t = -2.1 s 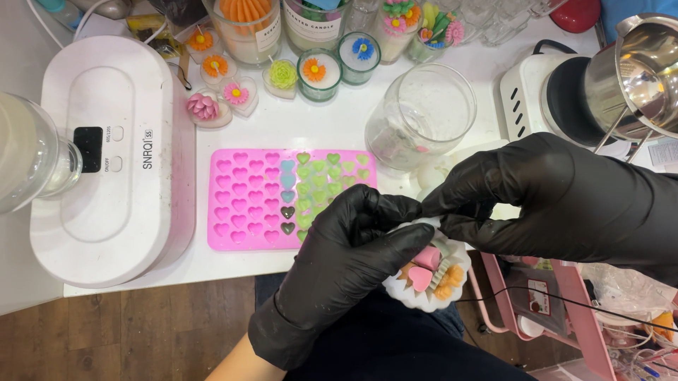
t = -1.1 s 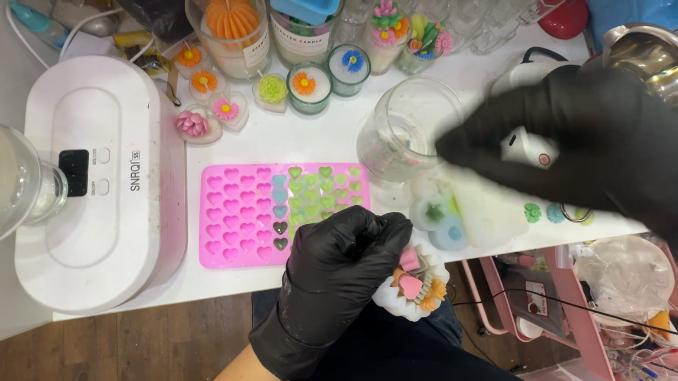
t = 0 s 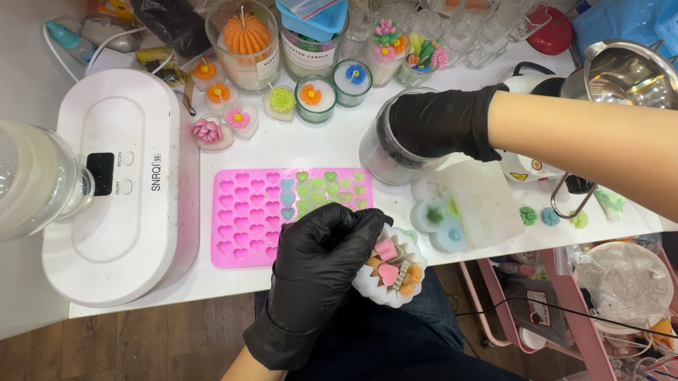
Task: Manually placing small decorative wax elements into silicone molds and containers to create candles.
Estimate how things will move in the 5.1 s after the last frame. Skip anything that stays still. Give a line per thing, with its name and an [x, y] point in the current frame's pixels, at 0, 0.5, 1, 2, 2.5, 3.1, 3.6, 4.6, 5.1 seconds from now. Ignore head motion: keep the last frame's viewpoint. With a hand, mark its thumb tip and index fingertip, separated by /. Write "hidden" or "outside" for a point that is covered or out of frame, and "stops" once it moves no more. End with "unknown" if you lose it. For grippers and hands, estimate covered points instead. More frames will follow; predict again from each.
white ribbed pumpkin-shaped container: [391, 270] [404, 250] [413, 246] [404, 244] [409, 235] [398, 223] [396, 202] [397, 195] [404, 202]
pair of gray wax hearts: hidden hidden [410, 222] [403, 230] [406, 224] [391, 214] [387, 192] [392, 177] hidden
small gray wax hearts: hidden hidden hidden hidden hidden hidden [434, 113] [428, 153] hidden
left hand: [375, 226]/[366, 243] [382, 205]/[388, 207] [390, 202]/[388, 212] [381, 208]/[377, 207] [386, 207]/[379, 208] [372, 200]/[372, 185] [363, 185]/[363, 163] [367, 173]/[368, 150] [367, 177]/[370, 152]
right hand: [376, 182]/[358, 178] [457, 189]/[431, 173] [442, 248]/[414, 209] [469, 215]/[442, 184] [395, 140]/[384, 125] [437, 143]/[423, 135] [442, 134]/[418, 112] [441, 182]/[427, 128] [408, 175]/[387, 146]

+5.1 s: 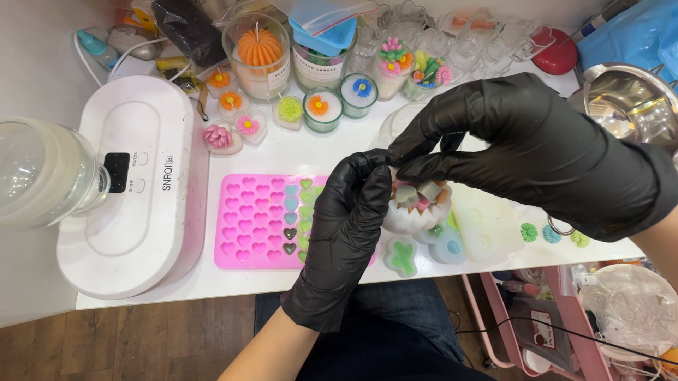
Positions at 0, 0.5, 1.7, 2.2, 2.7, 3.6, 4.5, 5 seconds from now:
white ribbed pumpkin-shaped container: [416, 205] [404, 205] [303, 147] [302, 143] [300, 143] [292, 144] stops
left hand: [383, 180]/[385, 157] [373, 184]/[375, 161] [285, 154]/[283, 136] [285, 154]/[275, 127] [279, 152]/[280, 128] [273, 216]/[279, 180] [275, 230]/[278, 190] [277, 230]/[276, 193]
right hand: [423, 179]/[405, 150] [419, 180]/[384, 158] [315, 169]/[272, 126] [324, 159]/[276, 108] [329, 135]/[287, 95] [409, 141]/[406, 153] [437, 145]/[431, 155] [424, 167]/[417, 176]

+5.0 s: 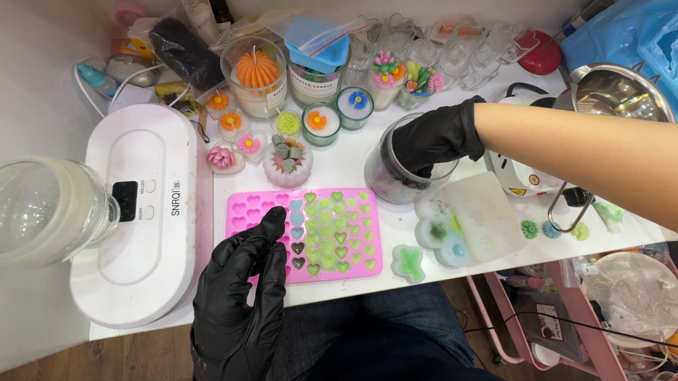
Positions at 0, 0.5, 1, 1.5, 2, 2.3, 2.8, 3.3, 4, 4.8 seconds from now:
bunch of gray and pink wax hearts: hidden hidden [404, 179] [410, 166] [422, 155] [392, 160] [348, 98] [344, 124] hidden hidden
left hand: [277, 255]/[273, 220] [279, 259]/[277, 222] [281, 259]/[279, 219] [288, 258]/[286, 222] [331, 255]/[322, 218] [373, 211]/[332, 141] [260, 193]/[241, 163] [339, 161]/[316, 141] [261, 272]/[258, 264] [270, 270]/[269, 252]
right hand: [417, 177]/[411, 186] [403, 153]/[394, 169] [415, 142]/[397, 168] [406, 180]/[395, 174] [423, 166]/[406, 160] [390, 168]/[368, 160] [348, 97]/[330, 97] [330, 116]/[313, 121] [366, 109]/[353, 114] [375, 110]/[352, 108]

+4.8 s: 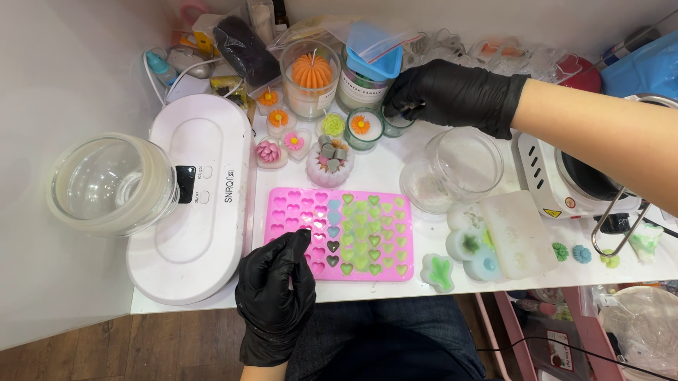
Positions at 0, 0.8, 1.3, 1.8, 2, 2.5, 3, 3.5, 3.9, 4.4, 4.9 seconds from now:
left hand: [299, 255]/[302, 236] [295, 258]/[304, 237] [294, 257]/[302, 236] [292, 256]/[300, 235] [291, 255]/[300, 234] [295, 254]/[303, 234] [295, 253]/[303, 235] [293, 255]/[302, 233] [294, 254]/[304, 232] [285, 256]/[295, 236] [356, 265]/[370, 242]
right hand: [411, 112]/[388, 108] [410, 117]/[391, 105] [411, 110]/[395, 100] [413, 112]/[402, 99] [416, 112]/[406, 105] [400, 128]/[388, 120] [416, 105]/[421, 103] [428, 112]/[427, 109] [419, 111]/[424, 106] [479, 99]/[474, 83] outside

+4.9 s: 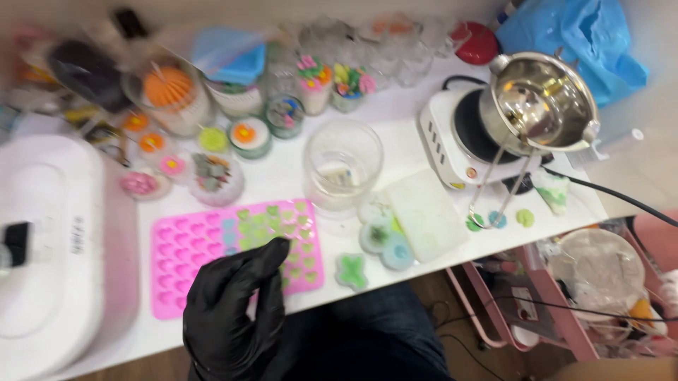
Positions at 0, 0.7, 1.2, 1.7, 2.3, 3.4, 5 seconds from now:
translucent rectangular silicone mold: [427, 216] [427, 216] [422, 225] [447, 222] [348, 143] hidden [351, 128]
blue square silicone mold: [229, 57] [229, 57] [229, 57] [229, 57] [229, 57] [229, 57] [322, 117]
left hand: [264, 270]/[264, 244] [333, 277]/[334, 256] [319, 272]/[322, 250] [386, 259]/[378, 199] [310, 144]/[324, 106] [367, 146]/[377, 142] [253, 108]/[273, 124]
right hand: [586, 207]/[582, 194] [408, 280]/[442, 224] [423, 273]/[461, 222] [491, 247]/[485, 213] [441, 286]/[413, 257] [436, 285]/[420, 274] unknown

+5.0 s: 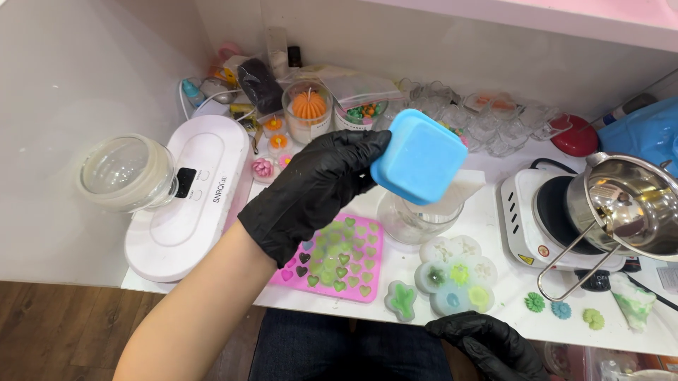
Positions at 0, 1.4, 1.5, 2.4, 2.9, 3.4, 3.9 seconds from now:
blue square silicone mold: [420, 157] [425, 178] [427, 178] [444, 185] stops
small cactus mold with green wax: [402, 301] [402, 301] [402, 301] [425, 294] [411, 313] [409, 308] [421, 322]
left hand: [375, 137]/[384, 151] [417, 166]/[409, 156] [414, 170]/[407, 161] [376, 272]/[381, 253] [417, 329]/[424, 302] [404, 309]/[416, 296] [400, 311]/[415, 303]

